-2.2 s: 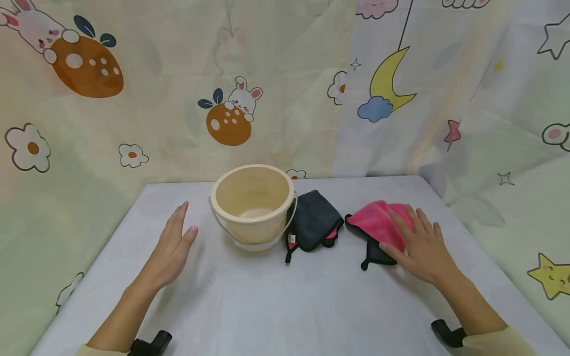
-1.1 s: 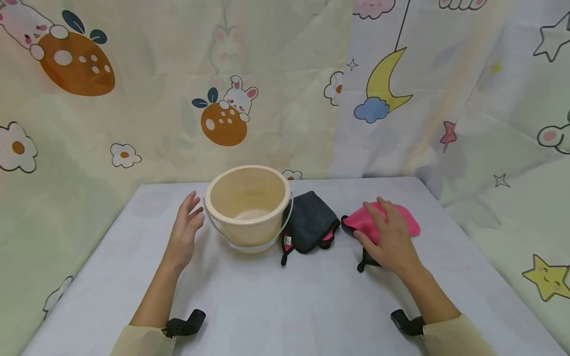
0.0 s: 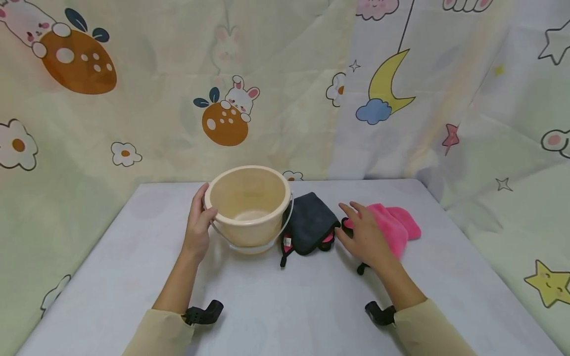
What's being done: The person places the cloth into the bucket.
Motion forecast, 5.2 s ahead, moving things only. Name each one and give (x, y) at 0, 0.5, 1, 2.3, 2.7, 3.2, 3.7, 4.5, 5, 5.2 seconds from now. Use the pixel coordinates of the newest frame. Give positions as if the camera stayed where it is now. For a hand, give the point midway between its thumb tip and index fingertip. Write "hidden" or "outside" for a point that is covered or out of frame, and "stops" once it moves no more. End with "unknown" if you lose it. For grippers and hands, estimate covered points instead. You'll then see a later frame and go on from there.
dark gray cloth with pink underside: (309, 223) (309, 223) (305, 224) (309, 225) (315, 214) (325, 196) (330, 173) (286, 162) (271, 175) (264, 179)
cream plastic bucket: (248, 209) (248, 209) (248, 209) (248, 209) (248, 209) (248, 209) (248, 209) (260, 208) stops
left hand: (210, 196) (211, 196) (212, 198) (211, 199) (211, 198) (211, 198) (214, 199) (222, 199) stops
right hand: (341, 218) (322, 222) (314, 226) (327, 220) (336, 209) (351, 195) (357, 171) (312, 154) (293, 166) (285, 170)

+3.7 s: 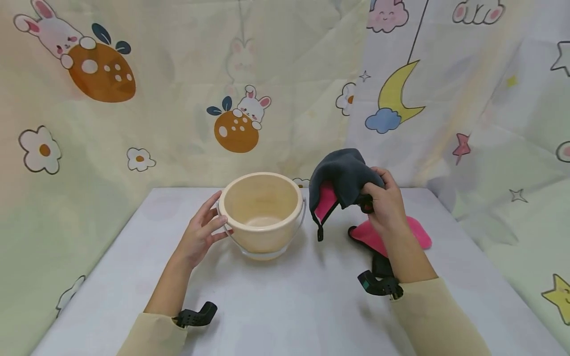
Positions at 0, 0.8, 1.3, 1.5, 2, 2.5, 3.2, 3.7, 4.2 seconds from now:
dark gray cloth with pink underside: (340, 181) (297, 169) (281, 183) (275, 186) (268, 196) (263, 202) (262, 212) stops
cream plastic bucket: (262, 216) (269, 215) (273, 216) stops
left hand: (225, 204) (233, 205) (237, 205) stops
right hand: (367, 180) (322, 162) (303, 174) (295, 177) (280, 186) (266, 197) (266, 215) stops

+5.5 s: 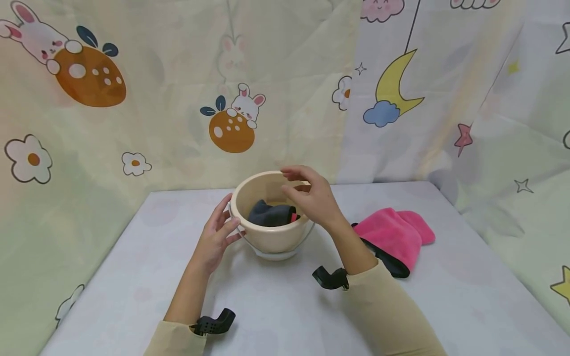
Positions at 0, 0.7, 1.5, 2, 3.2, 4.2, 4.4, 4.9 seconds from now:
pink cloth with black trim: (393, 236) (393, 236) (393, 236) (393, 236) (392, 241) (386, 244) (386, 240) (377, 225)
right hand: (284, 180) (331, 189) (367, 190) (385, 194) (388, 219) (386, 220) (386, 215) (379, 198)

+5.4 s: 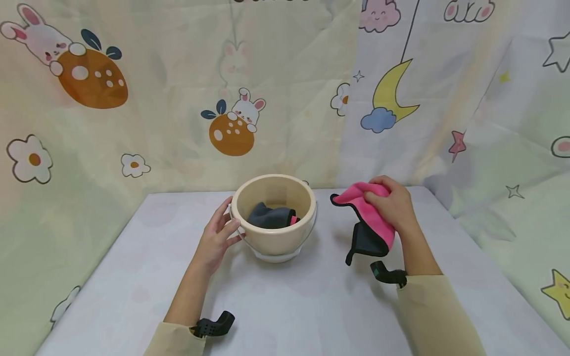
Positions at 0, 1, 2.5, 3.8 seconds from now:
pink cloth with black trim: (369, 216) (334, 179) (268, 200) (269, 214)
right hand: (369, 188) (342, 150) (269, 180) (263, 201)

